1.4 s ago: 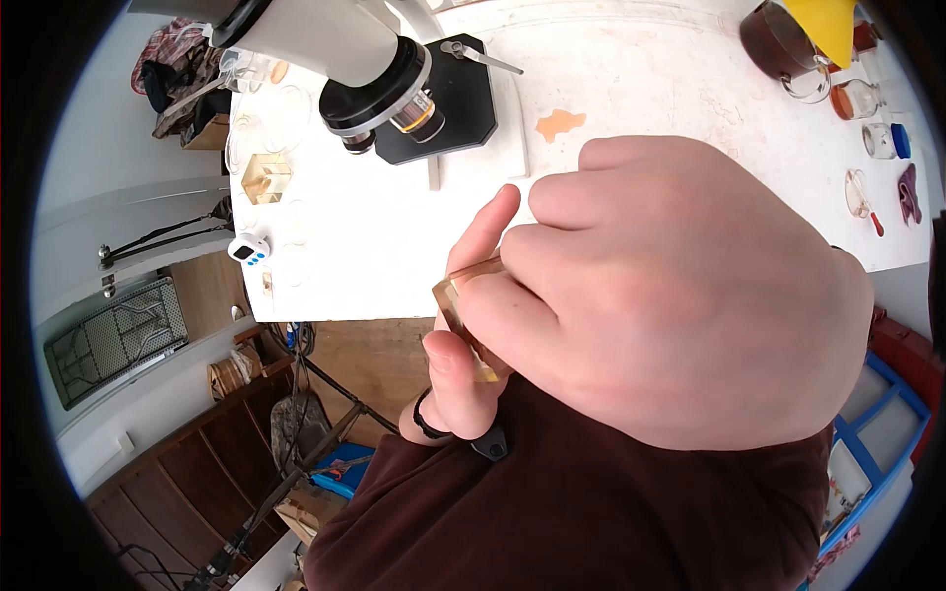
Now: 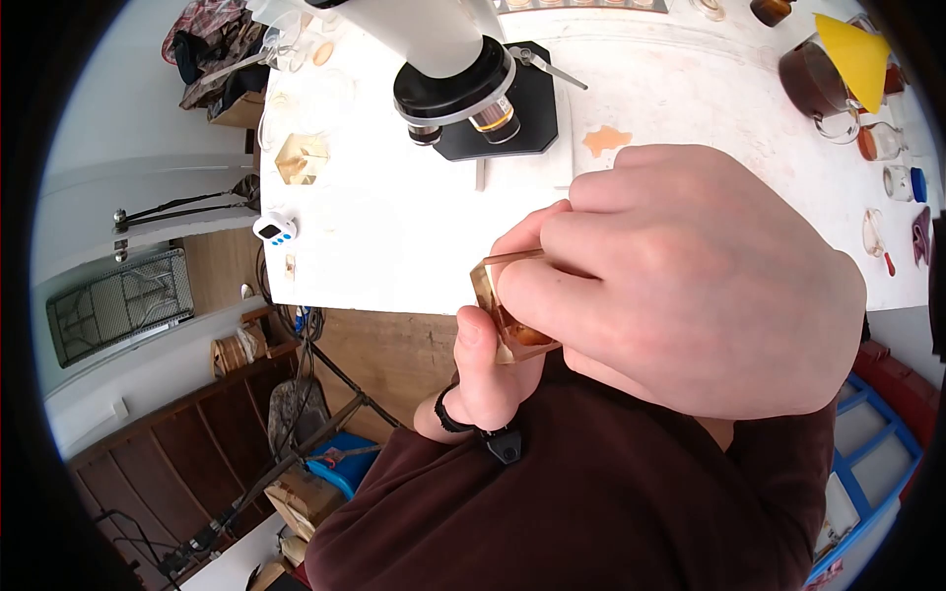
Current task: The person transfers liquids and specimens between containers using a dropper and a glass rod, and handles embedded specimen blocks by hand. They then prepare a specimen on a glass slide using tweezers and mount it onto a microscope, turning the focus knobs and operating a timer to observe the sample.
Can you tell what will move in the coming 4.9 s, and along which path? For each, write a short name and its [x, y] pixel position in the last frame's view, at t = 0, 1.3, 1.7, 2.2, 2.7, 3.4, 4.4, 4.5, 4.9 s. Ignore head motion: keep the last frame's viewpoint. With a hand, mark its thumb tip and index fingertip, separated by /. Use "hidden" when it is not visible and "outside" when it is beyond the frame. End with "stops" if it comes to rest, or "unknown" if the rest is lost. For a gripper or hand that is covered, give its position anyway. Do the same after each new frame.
clear resin block with brown specimen: [511, 316] [533, 331] [529, 338] [535, 342] [480, 312] [532, 287] [533, 286] [543, 285] [534, 285]
left hand: [420, 321]/[550, 214] [433, 321]/[524, 281] [417, 333]/[505, 282] [499, 352]/[562, 240] [350, 338]/[435, 193] [456, 362]/[546, 209] [443, 327]/[538, 186] [446, 350]/[564, 200] [446, 346]/[554, 211]
right hand: [563, 311]/[550, 291] [594, 333]/[584, 299] [590, 341]/[580, 307] [583, 343]/[571, 316] [654, 328]/[632, 303] [730, 316]/[726, 290] [752, 311]/[751, 286] [755, 311]/[754, 286] [695, 288]/[685, 259]

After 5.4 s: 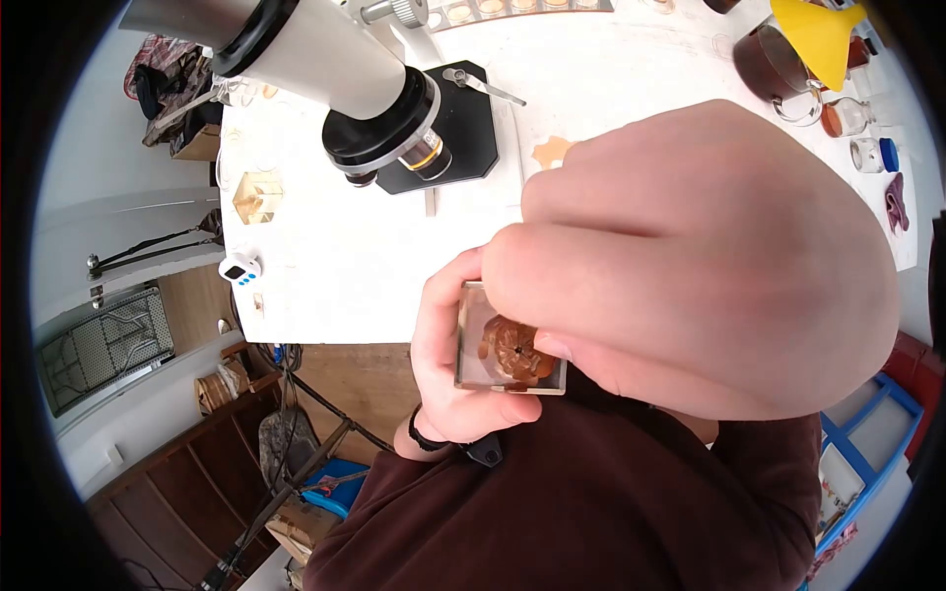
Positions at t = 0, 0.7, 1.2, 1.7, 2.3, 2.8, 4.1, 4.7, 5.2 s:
clear resin block with brown specimen: [510, 344] [535, 363] [533, 365] [511, 331] [500, 290] [528, 325] [201, 235] [202, 269] [206, 262]
left hand: [532, 414]/[482, 249] [568, 419]/[508, 260] [539, 457]/[535, 269] [403, 345]/[530, 279] [399, 302]/[551, 236] [416, 355]/[584, 243] [220, 239]/[214, 216] [218, 279]/[210, 260] [227, 273]/[218, 241]
right hand: [592, 320]/[566, 298] [598, 320]/[603, 311] [607, 335]/[591, 321] [574, 314]/[524, 285] [551, 319]/[505, 259] [586, 265]/[544, 224] [544, 261]/[499, 191] [532, 257]/[483, 193] [528, 272]/[470, 203]

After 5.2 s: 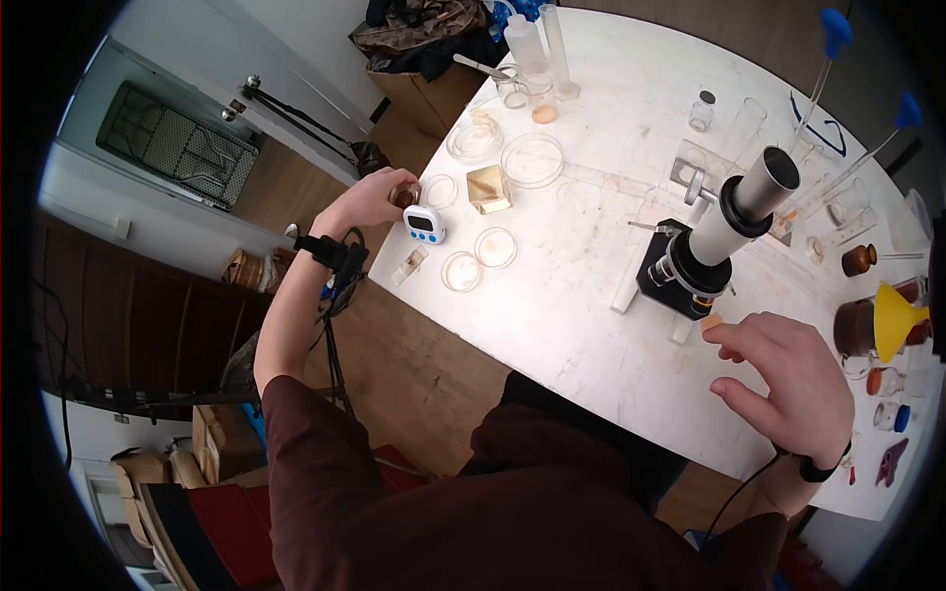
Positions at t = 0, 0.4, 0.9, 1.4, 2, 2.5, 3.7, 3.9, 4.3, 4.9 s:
clear resin block with brown specimen: [405, 194] [419, 192] [427, 191] stops
white and black microscope: [702, 251] [702, 251] [702, 251] [702, 251] [702, 251] [710, 257] [710, 257] [705, 253] [695, 254] [701, 279]
purple cloth: [891, 462] [891, 462] [891, 462] [891, 462] [891, 462] [891, 462] [894, 461] hidden [872, 497] [783, 352]
left hand: [407, 215]/[415, 185] [416, 207]/[429, 173] [401, 175]/[403, 145] [689, 305]/[721, 152] [840, 232]/[754, 72] [842, 272]/[783, 80] [816, 207]/[768, 102] [806, 203]/[773, 107] [800, 207]/[782, 122] [793, 218]/[804, 179]
right hand: [724, 386]/[722, 341] [724, 389]/[723, 346] [751, 362]/[771, 333] [722, 330]/[744, 243] [694, 319]/[712, 244] [782, 268]/[782, 222] [884, 477]/[887, 476] unknown

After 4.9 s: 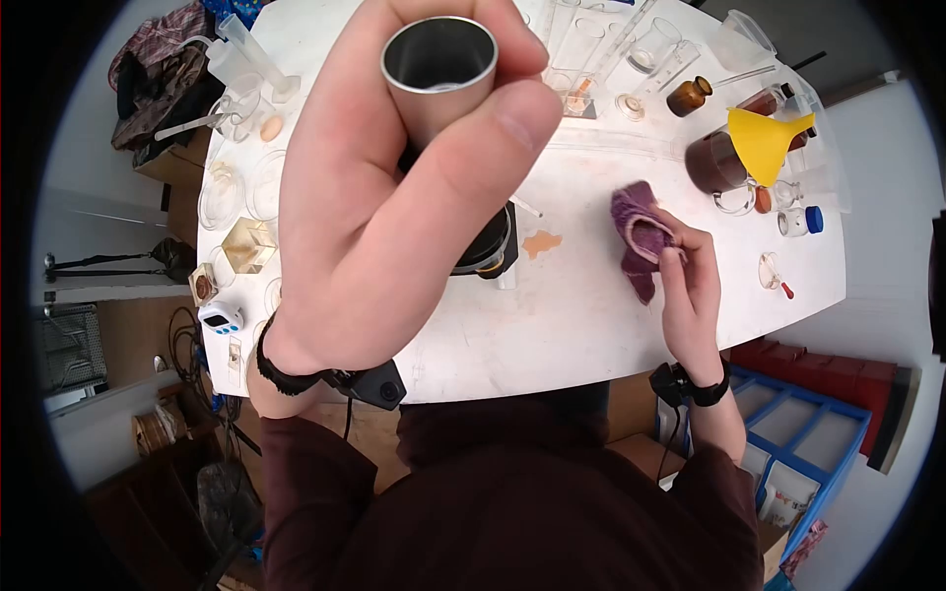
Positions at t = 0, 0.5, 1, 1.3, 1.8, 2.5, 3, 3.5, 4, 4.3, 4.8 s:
white and black microscope: [477, 236] [485, 249] [489, 257] [485, 127] [505, 128] [468, 152] [442, 211] [434, 205] [434, 207] [484, 228] [570, 272]
purple cloth: [640, 236] [574, 216] [609, 222] [620, 229] [644, 234] [588, 221] [607, 292] [863, 250] [822, 245] stops
left hand: [527, 126]/[532, 39] [528, 101]/[533, 24] [528, 113]/[536, 39] [515, 117]/[523, 44] [523, 117]/[519, 42] [523, 123]/[520, 50] [516, 104]/[497, 54] [533, 119]/[489, 66] [515, 118]/[479, 88] [599, 177]/[553, 136] [631, 242]/[598, 187]
right hand: [665, 251]/[663, 235] [547, 277]/[532, 239] [590, 287]/[579, 249] [615, 280]/[613, 236] [644, 222]/[649, 208] [599, 256]/[588, 214] [664, 330]/[656, 306] [857, 263]/[871, 257] [846, 260]/[858, 239] [774, 254]/[820, 183] [618, 409]/[627, 7]

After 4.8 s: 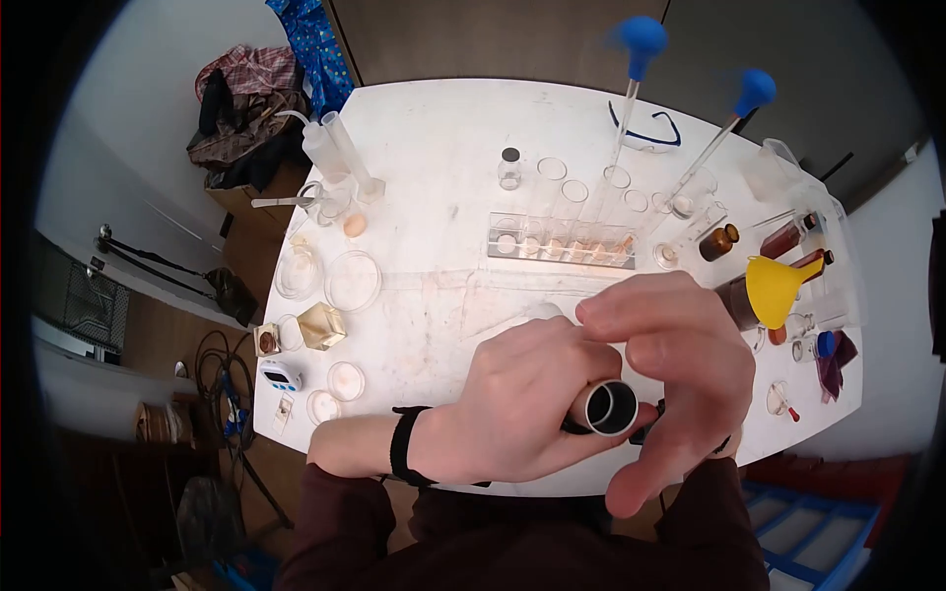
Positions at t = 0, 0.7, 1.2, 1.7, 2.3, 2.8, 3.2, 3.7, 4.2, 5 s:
white and black microscope: [591, 406] [518, 320] [514, 313] [631, 312] [622, 374] [606, 380] [612, 379] [575, 378] [587, 380] [637, 374]
left hand: [626, 408]/[608, 376] [602, 400]/[598, 373] [597, 373]/[597, 351] [674, 401]/[674, 396] [618, 393]/[599, 396] [603, 410]/[568, 375] [606, 408]/[571, 376] [553, 404]/[527, 403] [566, 396]/[544, 391] [652, 407]/[587, 367]
right hand: [586, 506]/[620, 340] [536, 439]/[561, 373] [530, 439]/[562, 393] [625, 446]/[640, 370] [669, 448]/[692, 385] [669, 449]/[692, 389] [677, 445]/[700, 383] [696, 451]/[716, 398] [695, 446]/[714, 392] [681, 439]/[697, 380]

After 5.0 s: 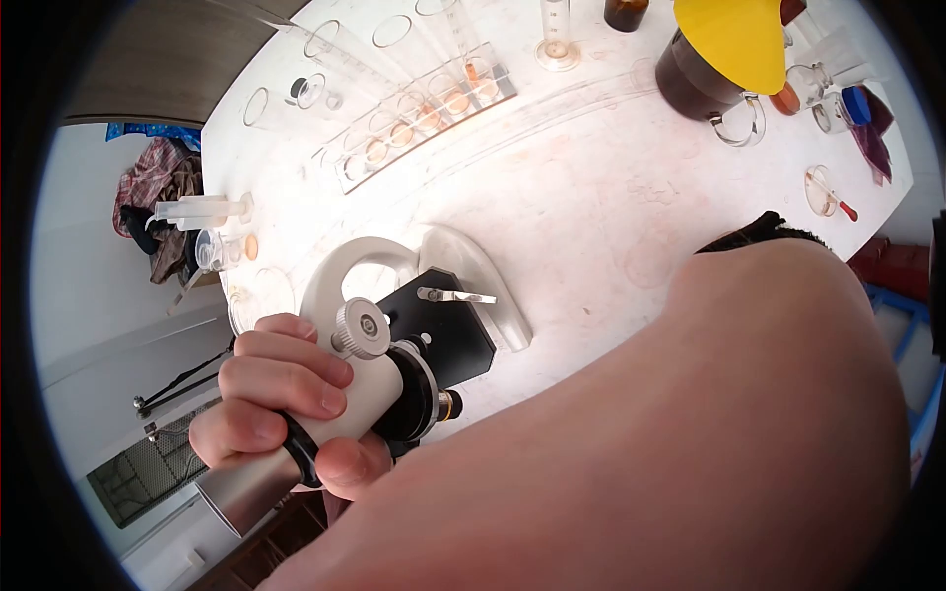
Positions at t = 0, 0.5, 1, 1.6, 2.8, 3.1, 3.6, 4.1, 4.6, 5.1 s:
white and black microscope: [392, 362] [392, 359] [372, 364] [375, 370] [289, 310] [337, 430] [277, 463] [244, 341] [253, 337] [343, 303]
left hand: [353, 470]/[263, 413] [364, 478]/[268, 419] [401, 476]/[269, 420] [399, 482]/[272, 423] [385, 431]/[328, 428] [376, 400]/[326, 397] [346, 437]/[286, 387] [296, 387]/[272, 384] [327, 468]/[293, 419] [362, 406]/[355, 393]
right hand: [536, 459]/[488, 364] [539, 451]/[493, 349] [492, 459]/[423, 349] [496, 456]/[450, 355] [392, 503]/[296, 397] [310, 523]/[193, 417] [266, 530]/[214, 411] [239, 508]/[215, 421] [306, 559]/[236, 462] [460, 525]/[359, 423]

